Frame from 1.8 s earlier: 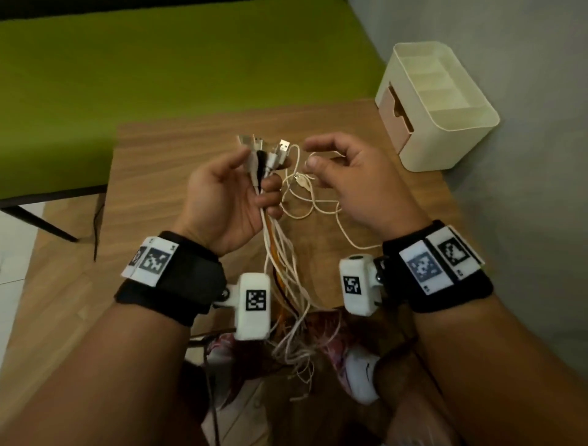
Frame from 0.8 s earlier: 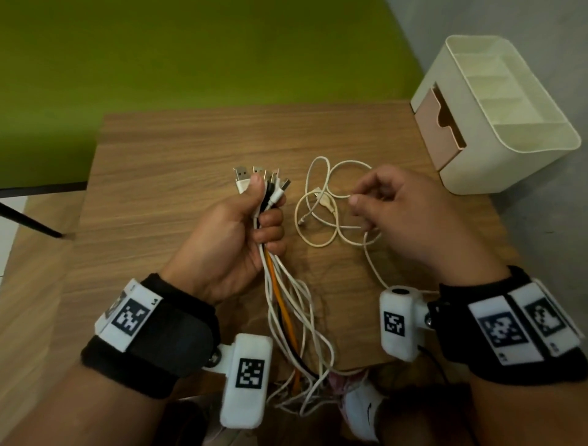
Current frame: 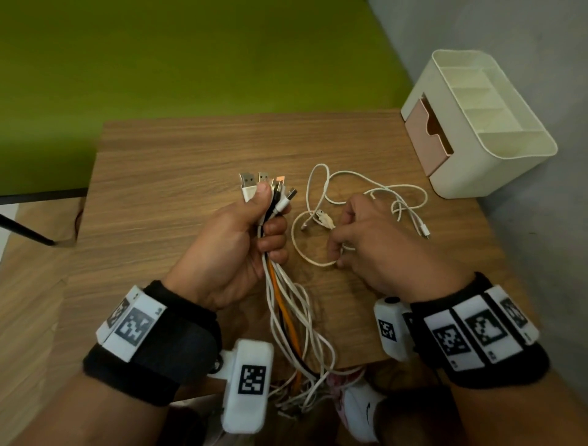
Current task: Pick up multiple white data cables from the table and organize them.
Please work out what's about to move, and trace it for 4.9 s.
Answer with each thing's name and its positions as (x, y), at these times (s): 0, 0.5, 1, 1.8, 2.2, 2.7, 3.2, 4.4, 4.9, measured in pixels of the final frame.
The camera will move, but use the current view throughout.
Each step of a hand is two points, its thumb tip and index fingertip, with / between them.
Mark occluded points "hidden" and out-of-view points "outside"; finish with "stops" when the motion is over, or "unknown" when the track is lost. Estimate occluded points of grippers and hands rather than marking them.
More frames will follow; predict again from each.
off-white USB cable: (317, 223) (320, 198) (325, 193) (339, 188) (335, 183) (309, 183) (312, 207) (321, 242) (324, 243)
left hand: (268, 181)/(288, 206) (266, 180)/(285, 206) (264, 180)/(284, 205) (264, 180)/(285, 206) (265, 181)/(286, 205) (268, 178)/(289, 201) (269, 178)/(284, 199) (269, 176)/(282, 186) (271, 176)/(286, 192)
right hand: (335, 263)/(332, 263) (339, 209)/(330, 210) (340, 193)/(351, 153) (368, 167)/(368, 161) (361, 174)/(343, 166) (323, 206)/(309, 175) (344, 201)/(333, 199) (334, 210)/(361, 219) (343, 244)/(335, 240)

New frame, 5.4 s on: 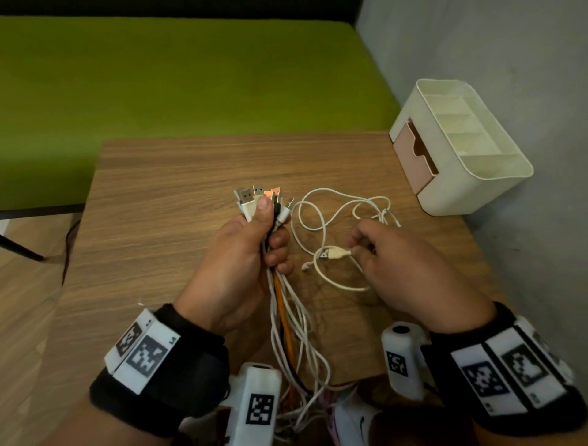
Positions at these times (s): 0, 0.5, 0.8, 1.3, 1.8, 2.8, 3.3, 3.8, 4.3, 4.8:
bundle of white, black and orange USB cables: (277, 280) (282, 279) (280, 283) (289, 280) (294, 284) (279, 277) (255, 284) (276, 304) (222, 284) (275, 301)
off-white USB cable: (329, 252) (340, 247) (337, 235) (310, 250) (308, 241) (309, 225) (313, 226) (333, 227) (318, 244) (315, 269)
left hand: (270, 193)/(284, 205) (283, 203)/(300, 210) (288, 209)/(294, 222) (284, 206)/(302, 223) (287, 208)/(306, 226) (261, 197)/(275, 214) (267, 199)/(268, 211) (317, 232)/(308, 248) (230, 197)/(247, 202) (306, 228)/(306, 235)
right hand: (352, 243)/(345, 247) (354, 233)/(372, 238) (352, 201)/(371, 234) (311, 234)/(289, 232) (297, 240)/(298, 255) (289, 294)/(296, 272) (322, 235)/(326, 242) (320, 239)/(335, 243) (346, 228)/(349, 239) (314, 236)/(313, 235)

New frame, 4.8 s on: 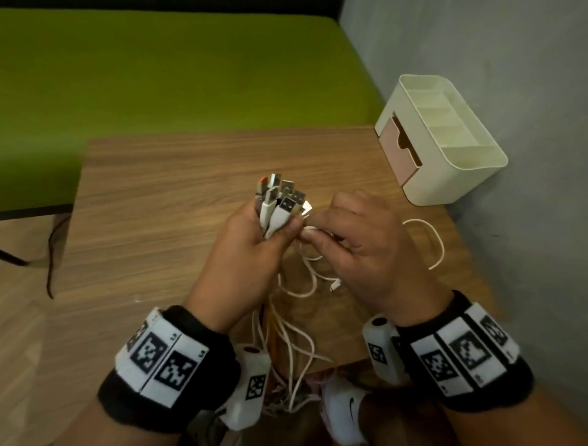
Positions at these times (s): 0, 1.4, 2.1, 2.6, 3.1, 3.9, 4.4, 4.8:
bundle of white, black and orange USB cables: (273, 290) (235, 272) (240, 275) (270, 284) (210, 274) (219, 273) (260, 316) (263, 307)
off-white USB cable: (310, 257) (288, 226) (292, 237) (306, 257) (280, 211) (279, 222) (306, 236) (348, 206)
left hand: (300, 219)/(300, 225) (257, 202)/(254, 209) (267, 203)/(257, 214) (296, 223)/(295, 223) (217, 184)/(222, 201) (232, 179)/(227, 195) (301, 219)/(299, 205) (289, 156)/(285, 184)
right hand: (308, 227)/(306, 226) (322, 199)/(316, 186) (313, 214)/(310, 223) (294, 227)/(297, 233) (317, 208)/(320, 226) (294, 224)/(297, 238) (308, 218)/(309, 215) (325, 220)/(327, 232)

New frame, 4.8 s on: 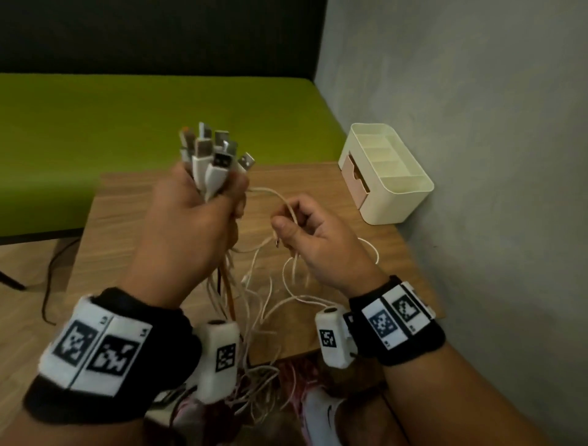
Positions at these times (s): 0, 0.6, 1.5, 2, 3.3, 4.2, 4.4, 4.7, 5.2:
bundle of white, black and orange USB cables: (223, 267) (233, 277) outside outside outside (250, 395) (242, 377) (234, 360) (246, 272)
off-white USB cable: (283, 207) (293, 183) outside hidden hidden hidden hidden hidden hidden
thin white data cable: (303, 290) (303, 290) (303, 290) (303, 290) (303, 290) (303, 290) (303, 290) (332, 290) (294, 256)
left hand: (241, 174)/(236, 189) (254, 194)/(254, 185) (341, 316)/(339, 343) (344, 409)/outside outside (266, 314)/(260, 332) (260, 293)/(250, 308) (254, 285)/(238, 295) (249, 201)/(241, 212)
right hand: (274, 221)/(275, 228) (310, 181)/(306, 193) outside outside outside/(314, 428) (283, 349)/(279, 349) (267, 341)/(252, 330) (255, 329)/(254, 323) (304, 219)/(304, 219)

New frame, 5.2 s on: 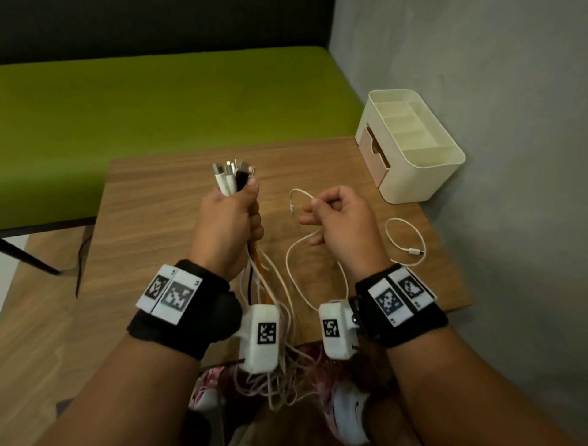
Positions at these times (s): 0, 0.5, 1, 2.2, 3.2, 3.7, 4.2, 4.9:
bundle of white, black and orange USB cables: (254, 257) (252, 260) (253, 257) (255, 256) (271, 264) (273, 267) (274, 264) (269, 260)
thin white data cable: (308, 239) (293, 222) (289, 231) (284, 237) (335, 243) (336, 239) (327, 228) (323, 240)
left hand: (255, 182)/(245, 194) (256, 198)/(263, 208) (269, 202)/(268, 211) (269, 199)/(270, 208) (286, 210)/(275, 215) (288, 209)/(278, 216) (289, 208)/(277, 213) (285, 204)/(269, 211)
right hand: (316, 200)/(316, 199) (289, 193)/(293, 185) (292, 193)/(290, 200) (291, 198)/(288, 188) (392, 255)/(397, 247) (406, 226)/(401, 230) (366, 201)/(364, 201) (332, 191)/(331, 189)

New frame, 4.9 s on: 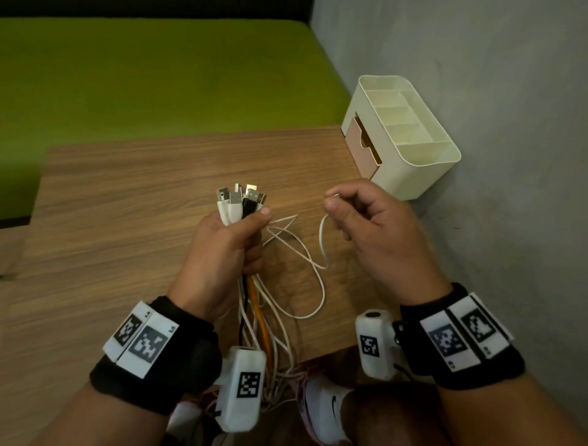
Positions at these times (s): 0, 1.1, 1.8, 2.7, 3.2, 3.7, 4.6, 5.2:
bundle of white, black and orange USB cables: (250, 281) (255, 282) (260, 306) hidden hidden hidden hidden hidden
thin white data cable: (312, 253) (297, 280) (300, 307) hidden hidden outside hidden hidden
left hand: (268, 212)/(250, 223) (283, 217)/(275, 228) (288, 221)/(280, 241) unknown
right hand: (326, 200)/(324, 197) (277, 237)/(287, 219) (280, 254)/(278, 258) outside unknown

